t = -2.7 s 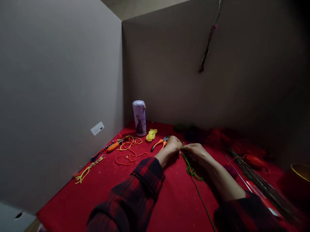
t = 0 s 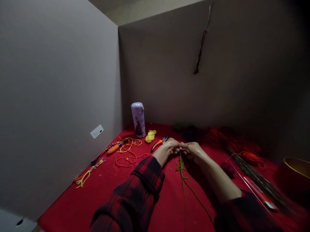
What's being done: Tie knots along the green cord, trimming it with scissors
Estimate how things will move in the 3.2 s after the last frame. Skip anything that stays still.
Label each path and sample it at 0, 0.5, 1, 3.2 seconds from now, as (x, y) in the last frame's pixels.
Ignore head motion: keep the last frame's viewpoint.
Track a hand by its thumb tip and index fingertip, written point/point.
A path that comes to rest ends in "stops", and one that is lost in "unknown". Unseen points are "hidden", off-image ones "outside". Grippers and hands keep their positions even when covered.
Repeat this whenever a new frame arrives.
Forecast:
green cord: (182, 166) (181, 164) (181, 165) (192, 165)

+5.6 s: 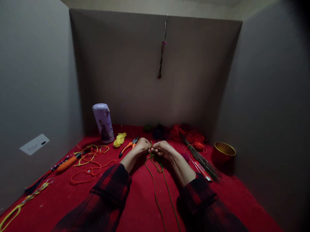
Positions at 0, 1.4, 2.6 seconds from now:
right hand: (151, 144)/(151, 146) (153, 144)/(153, 143) (153, 158)/(155, 160)

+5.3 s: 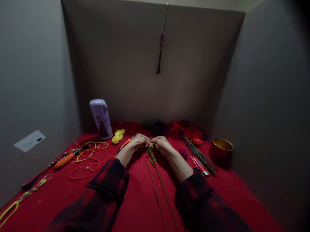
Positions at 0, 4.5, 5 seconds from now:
green cord: (152, 156) (152, 163) (151, 166)
right hand: (149, 138)/(150, 138) (156, 144)/(160, 151) (162, 148)/(161, 152)

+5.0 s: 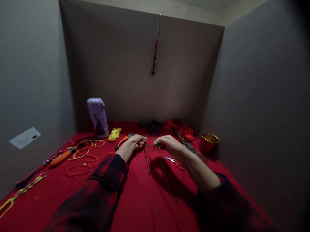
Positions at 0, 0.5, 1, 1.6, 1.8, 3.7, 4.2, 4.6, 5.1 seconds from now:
green cord: (147, 158) (152, 163) (148, 157) (146, 157) (148, 158) (143, 160) (146, 157) (147, 159) (148, 160)
right hand: (157, 142)/(156, 146) (192, 186)/(195, 190) (146, 136)/(145, 141) (145, 140)/(149, 142) (145, 140)/(149, 142) (150, 134)/(151, 140) (148, 143)/(147, 143) (146, 141)/(149, 142) (147, 141)/(150, 142)

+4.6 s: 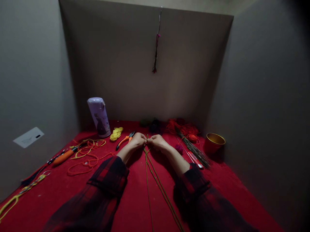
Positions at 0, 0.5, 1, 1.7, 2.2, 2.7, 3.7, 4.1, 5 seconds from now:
green cord: (148, 160) (149, 161) (150, 161) (152, 161) (154, 161) (154, 161) (153, 161) (153, 161) (156, 168)
left hand: (146, 143)/(147, 144) (146, 148)/(148, 149) (149, 142)/(149, 144) (149, 142)/(146, 144) (152, 138)/(148, 142) unknown
right hand: (147, 141)/(150, 143) (149, 141)/(152, 142) (148, 141)/(151, 143) (151, 144)/(154, 145) (151, 135)/(152, 140) (147, 138)/(147, 139) (148, 140)/(148, 142) (148, 143)/(151, 144) (148, 153)/(151, 155)

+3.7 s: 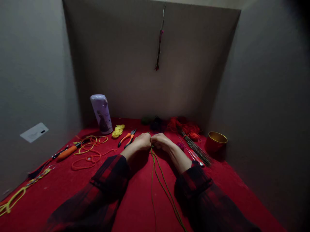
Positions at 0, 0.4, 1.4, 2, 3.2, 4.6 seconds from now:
green cord: (154, 158) (154, 158) (157, 164) stops
left hand: (149, 147)/(150, 148) (147, 139)/(148, 140) (153, 139)/(149, 140) (152, 139)/(150, 141) (148, 142)/(147, 144) (151, 139)/(150, 141)
right hand: (149, 137)/(150, 140) (150, 140)/(153, 141) (150, 150)/(153, 152) (149, 134)/(148, 135) (151, 139)/(152, 141) (151, 134)/(152, 139)

